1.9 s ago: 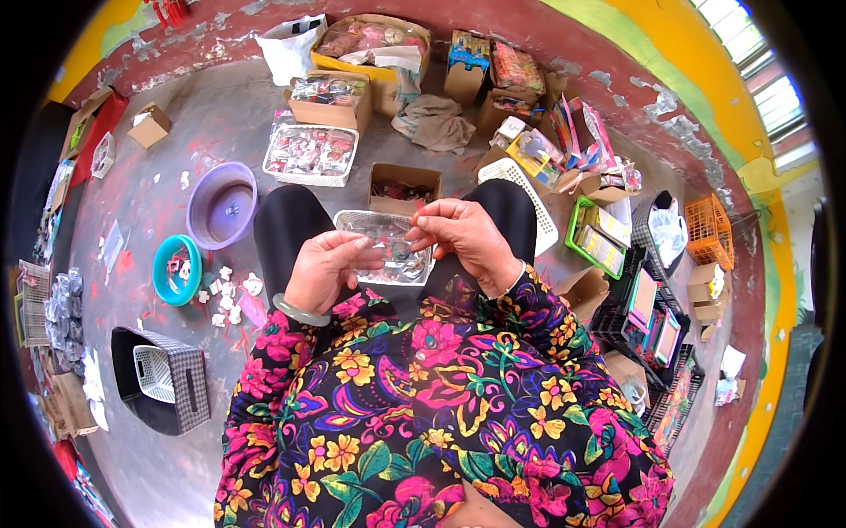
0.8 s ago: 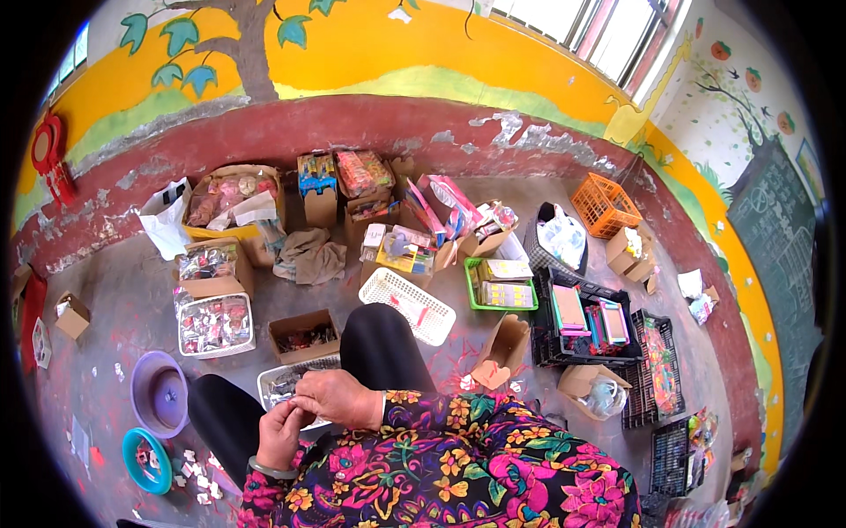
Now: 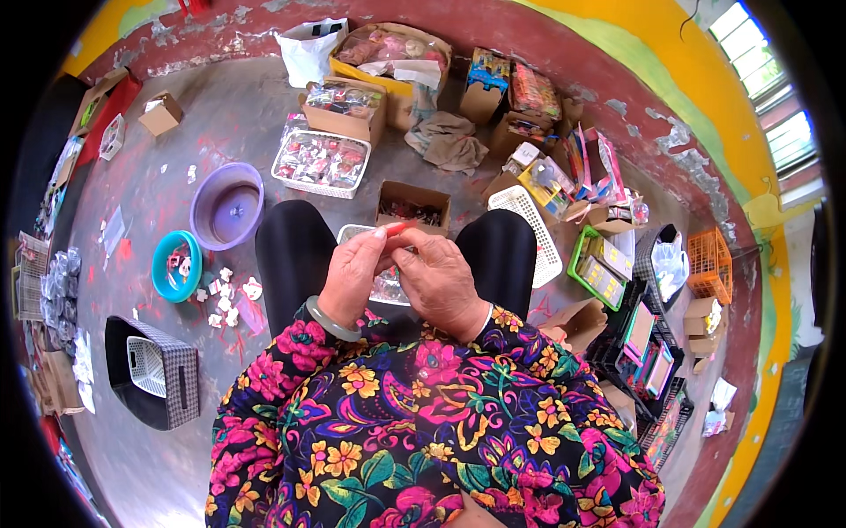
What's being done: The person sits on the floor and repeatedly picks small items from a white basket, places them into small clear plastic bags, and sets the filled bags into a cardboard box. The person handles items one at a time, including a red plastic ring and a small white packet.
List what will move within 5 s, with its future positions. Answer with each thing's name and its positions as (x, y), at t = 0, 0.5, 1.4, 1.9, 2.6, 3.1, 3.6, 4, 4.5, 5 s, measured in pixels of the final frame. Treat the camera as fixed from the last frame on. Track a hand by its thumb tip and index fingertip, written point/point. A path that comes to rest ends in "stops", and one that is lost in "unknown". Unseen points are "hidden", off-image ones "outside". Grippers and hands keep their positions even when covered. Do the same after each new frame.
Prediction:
small clear plastic bag: (393, 238) (394, 243) (407, 256) (407, 263) (396, 259) (389, 253) (373, 245) (366, 242) (364, 245) (377, 240)
left hand: (377, 232)/(403, 227) (385, 241)/(402, 231) (401, 260)/(407, 239) (399, 273)/(404, 249) (397, 271)/(402, 255) (389, 264)/(392, 246) (366, 241)/(378, 239) (359, 246)/(371, 241) (357, 249)/(368, 245) (370, 239)/(381, 237)
right hand: (406, 271)/(396, 249) (401, 265)/(396, 249) (404, 272)/(403, 265) (411, 280)/(401, 271) (410, 275)/(393, 262) (402, 269)/(383, 258) (423, 164)/(416, 163) (401, 217)/(402, 217) (400, 217)/(402, 218) (396, 177)/(397, 178)

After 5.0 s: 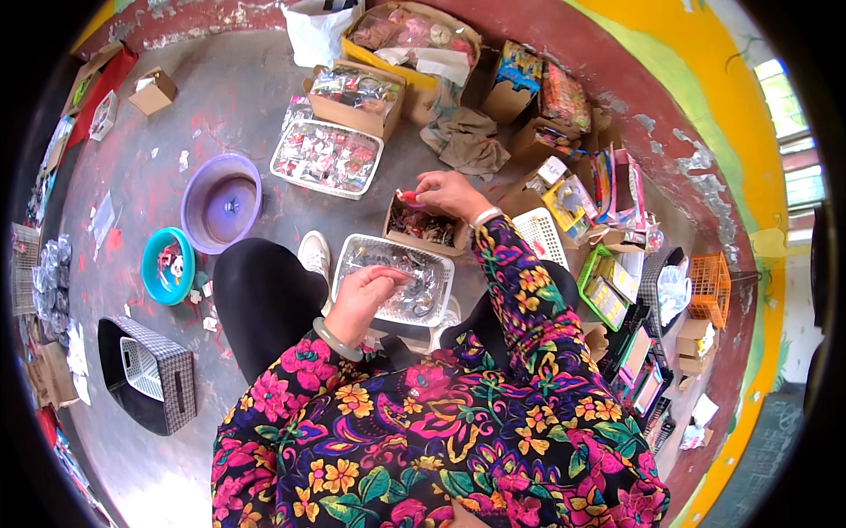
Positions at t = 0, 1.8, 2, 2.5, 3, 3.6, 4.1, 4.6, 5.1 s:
small clear plastic bag: (399, 281) (429, 314) (430, 316) (429, 318) (429, 318) (437, 332) (437, 337) (437, 335) (440, 329)
purple ring hair tie with red charm: (410, 198) (517, 330) (503, 345) (475, 388) (445, 321) (441, 327) (440, 336) (442, 326) (443, 316)
left hand: (391, 280)/(403, 278) (422, 311)/(436, 312) (423, 311)/(437, 313) (429, 317)/(442, 317) (432, 325)/(445, 314) (441, 344)/(451, 324) (442, 339)/(451, 324) (436, 331)/(451, 310) (423, 315)/(442, 296)
right hand: (421, 198)/(421, 198) (533, 341)/(526, 311) (521, 351)/(512, 322) (483, 375)/(467, 360) (455, 325)/(453, 312) (456, 325)/(450, 318) (451, 334)/(447, 329) (446, 335)/(437, 327) (458, 320)/(449, 302)

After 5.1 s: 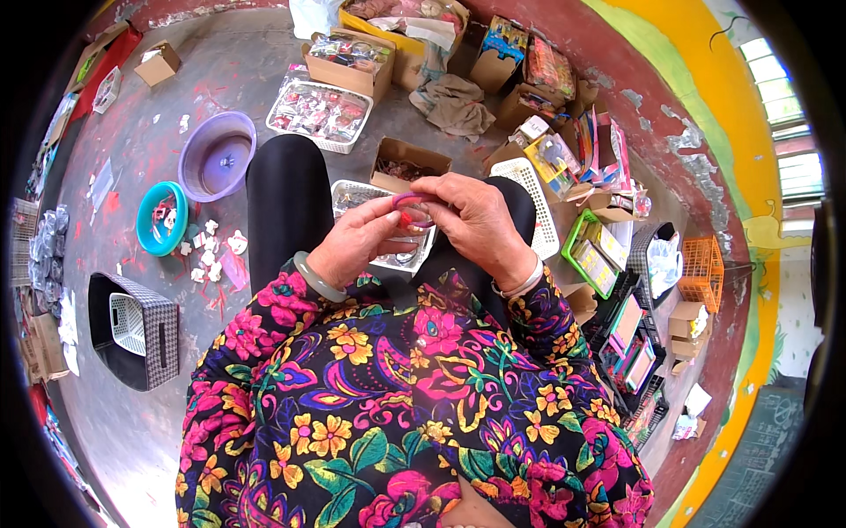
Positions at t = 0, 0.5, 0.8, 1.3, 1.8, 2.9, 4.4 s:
small clear plastic bag: (411, 223) (410, 222) (408, 221) (401, 230) (403, 232) (398, 224) (396, 208)
purple ring hair tie with red charm: (414, 210) (411, 213) (408, 212) (401, 223) (404, 230) (398, 236) (397, 223)
left hand: (395, 211)/(415, 199) (389, 209)/(410, 197) (385, 205)/(408, 197) (390, 211)/(410, 208) (392, 215)/(414, 211) (385, 205)/(407, 198) (368, 190)/(398, 186)
right hand: (427, 207)/(418, 186) (433, 206)/(423, 194) (435, 208)/(426, 199) (415, 218)/(413, 212) (420, 222)/(423, 221) (416, 213)/(408, 206) (419, 201)/(416, 182)

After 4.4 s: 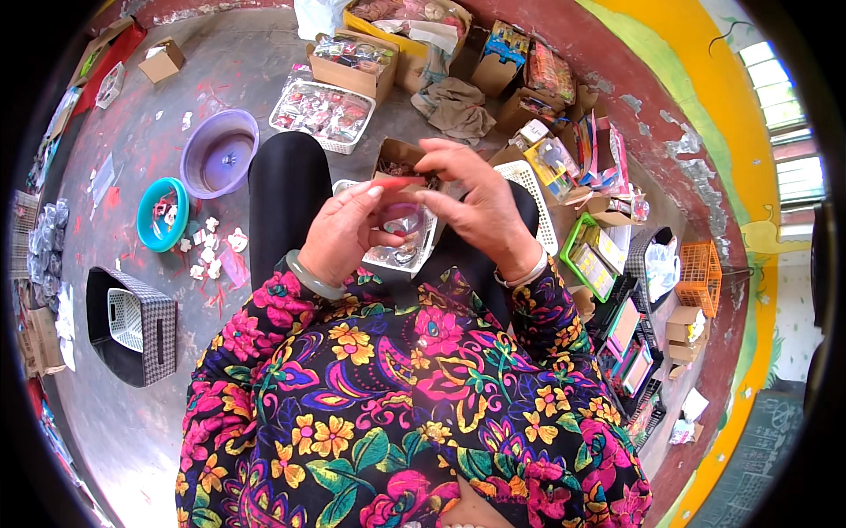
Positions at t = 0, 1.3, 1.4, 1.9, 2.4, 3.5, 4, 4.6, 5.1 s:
small clear plastic bag: (400, 205) (430, 174) (431, 173) (419, 190) (419, 183) (415, 176) (411, 189) (409, 197) (412, 217)
purple ring hair tie with red charm: (400, 219) (424, 186) (424, 185) (416, 205) (416, 199) (414, 188) (409, 196) (404, 213) hidden
thin red peel-off strip: hidden (449, 145) (450, 144) (422, 159) (421, 157) (420, 145) (407, 151) hidden hidden
left hand: (373, 187)/(403, 183) (393, 203)/(408, 207) (393, 204)/(408, 206) (404, 188)/(419, 189) (395, 180)/(412, 178) (392, 154)/(410, 152) (388, 162)/(404, 158) (410, 187)/(425, 182) (417, 217)/(433, 213)
right hand: (424, 198)/(421, 179) (459, 171)/(449, 171) (459, 171)/(449, 171) (442, 179)/(432, 182) (440, 179)/(430, 180) (431, 191)/(420, 188) (446, 194)/(439, 187) (425, 202)/(424, 181) (423, 212)/(424, 203)

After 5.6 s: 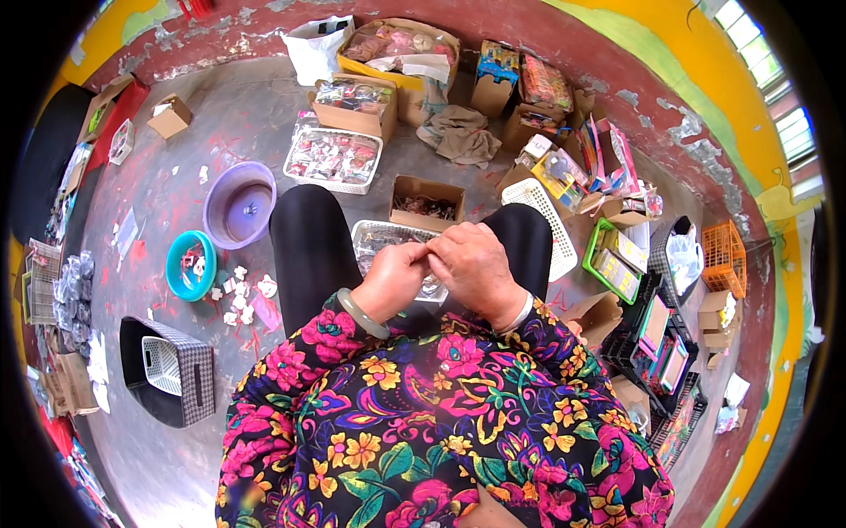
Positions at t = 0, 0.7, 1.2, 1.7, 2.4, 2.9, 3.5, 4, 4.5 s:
small clear plastic bag: (427, 261) (426, 265) (426, 266) (428, 261) (427, 262) (429, 259) (427, 254) (413, 252) (413, 257)
thin red peel-off strip: hidden hidden hidden hidden hidden (429, 242) (461, 223) (572, 257) hidden
left hand: (427, 264)/(435, 260) (425, 267)/(432, 263) (424, 267)/(430, 262) (420, 267)/(432, 260) (427, 264)/(431, 258) (425, 251)/(435, 249) (409, 233)/(428, 232) (394, 230)/(410, 229) (392, 233)/(407, 233)
right hand: (436, 257)/(438, 251) (435, 261)/(439, 259) (434, 260)/(438, 258) (437, 257)/(440, 255) (436, 254)/(437, 251) (436, 248)/(438, 245) (480, 214)/(476, 209) (588, 256)/(586, 252) (574, 328)/(570, 330)

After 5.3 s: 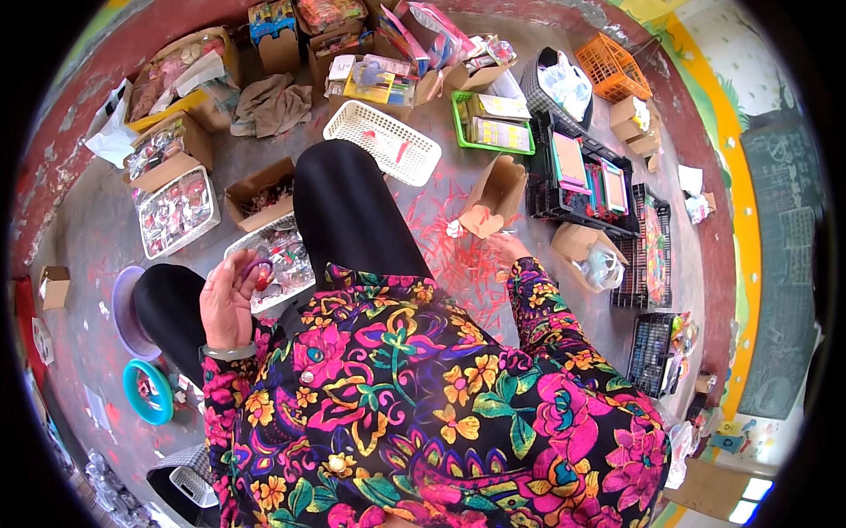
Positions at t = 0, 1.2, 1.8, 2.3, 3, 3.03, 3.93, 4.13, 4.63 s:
right hand: (485, 240)/(485, 240) (491, 214)/(476, 221) (291, 217)/(278, 199) (259, 245)/(259, 247) (264, 247)/(258, 244) (264, 247)/(258, 244) (271, 244)/(257, 250) (272, 245)/(255, 250) (256, 248)/(252, 244)

